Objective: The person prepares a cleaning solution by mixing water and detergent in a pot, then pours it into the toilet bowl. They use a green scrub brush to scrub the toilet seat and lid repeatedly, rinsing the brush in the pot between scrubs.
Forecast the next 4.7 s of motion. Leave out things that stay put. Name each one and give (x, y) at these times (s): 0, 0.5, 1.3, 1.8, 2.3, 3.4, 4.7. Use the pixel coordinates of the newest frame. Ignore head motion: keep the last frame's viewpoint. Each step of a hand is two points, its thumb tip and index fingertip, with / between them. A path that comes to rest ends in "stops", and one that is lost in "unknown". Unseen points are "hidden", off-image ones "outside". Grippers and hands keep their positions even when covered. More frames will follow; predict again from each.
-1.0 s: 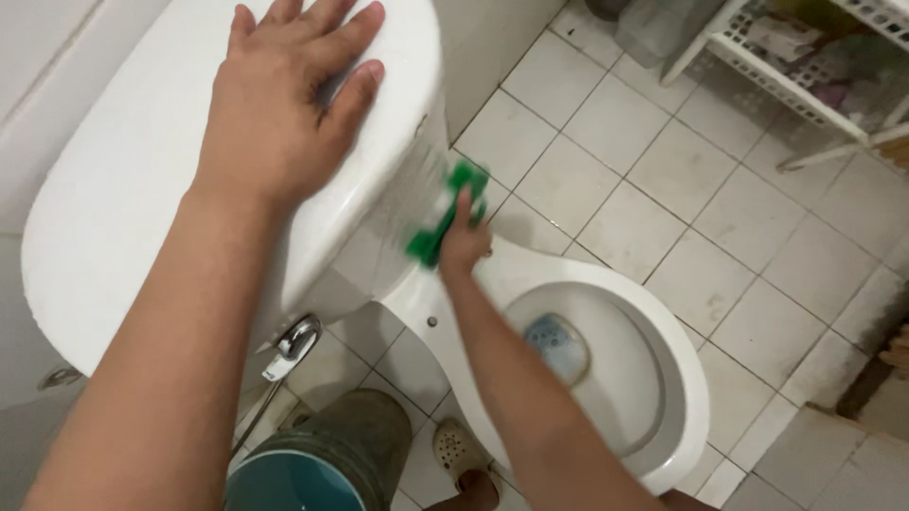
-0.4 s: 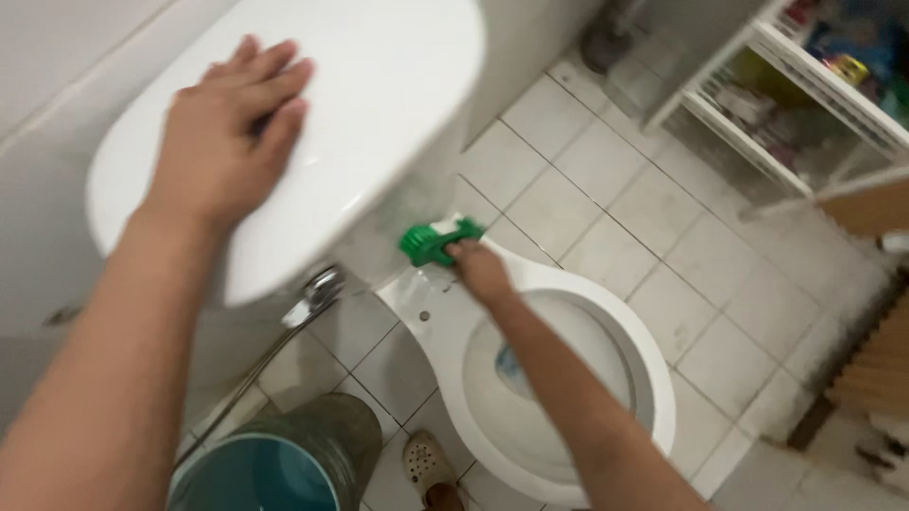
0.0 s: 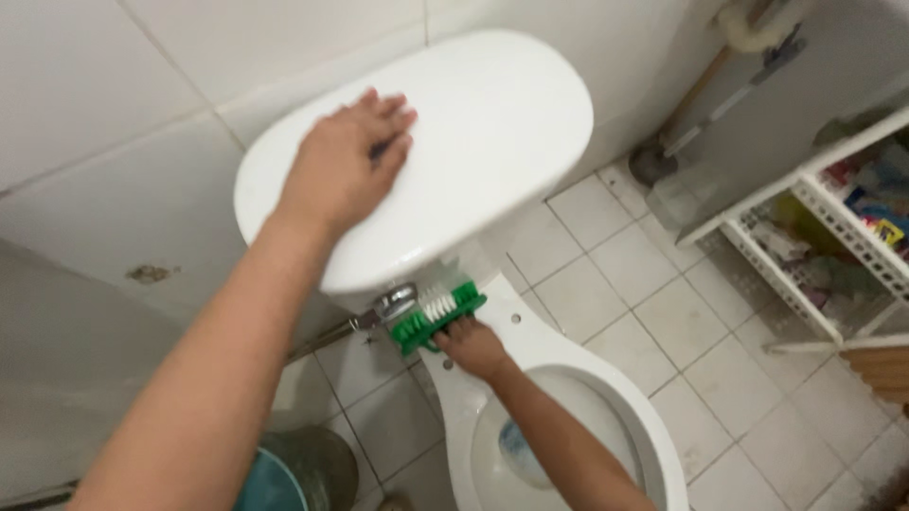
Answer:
green scrub brush: (438, 317) (425, 321) (498, 249) (501, 232) (467, 264) (459, 279) (474, 293)
left hand: (402, 144)/(411, 115) (378, 131)/(386, 100) (369, 142)/(368, 125) (357, 151)/(368, 119) (361, 151)/(372, 121) (366, 206)/(383, 185) (364, 205)/(384, 183)
right hand: (454, 340)/(450, 335) (426, 338)/(426, 332) (506, 248)/(496, 266) (515, 243)/(499, 262) (479, 264)/(478, 270) (467, 293)/(491, 284) (435, 313)/(438, 312)

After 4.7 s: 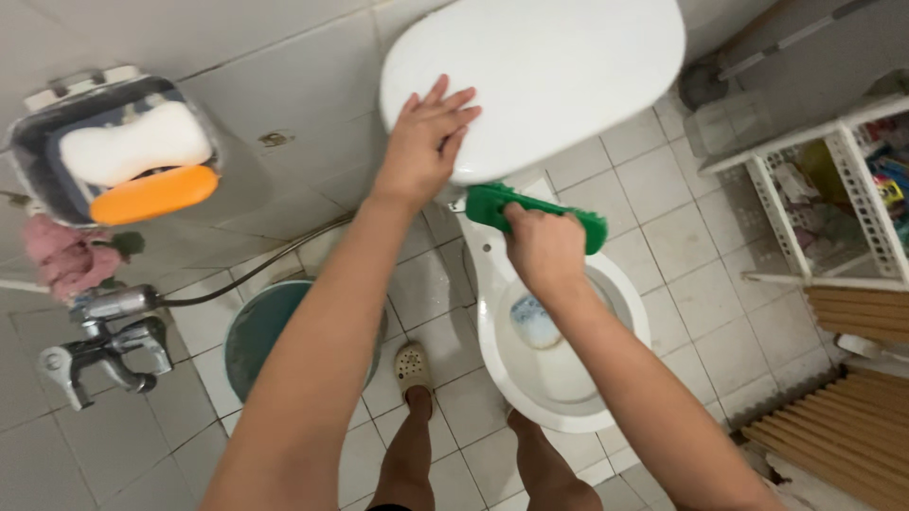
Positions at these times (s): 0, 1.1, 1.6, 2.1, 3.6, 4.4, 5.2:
green scrub brush: (535, 216) (445, 238) (437, 254) (507, 234) (453, 218) (532, 224) (550, 184)
left hand: (463, 128)/(482, 111) (442, 258)/(426, 250) (422, 250)/(415, 239) (471, 227)/(484, 232) (421, 205)/(435, 212) (551, 252)/(542, 248) (542, 146)/(541, 88)
right hand: (500, 228)/(502, 227) (440, 290)/(433, 264) (547, 184)/(552, 137) (532, 162)/(533, 111) (536, 170)/(537, 115) (536, 261)/(527, 248) (564, 187)/(551, 191)

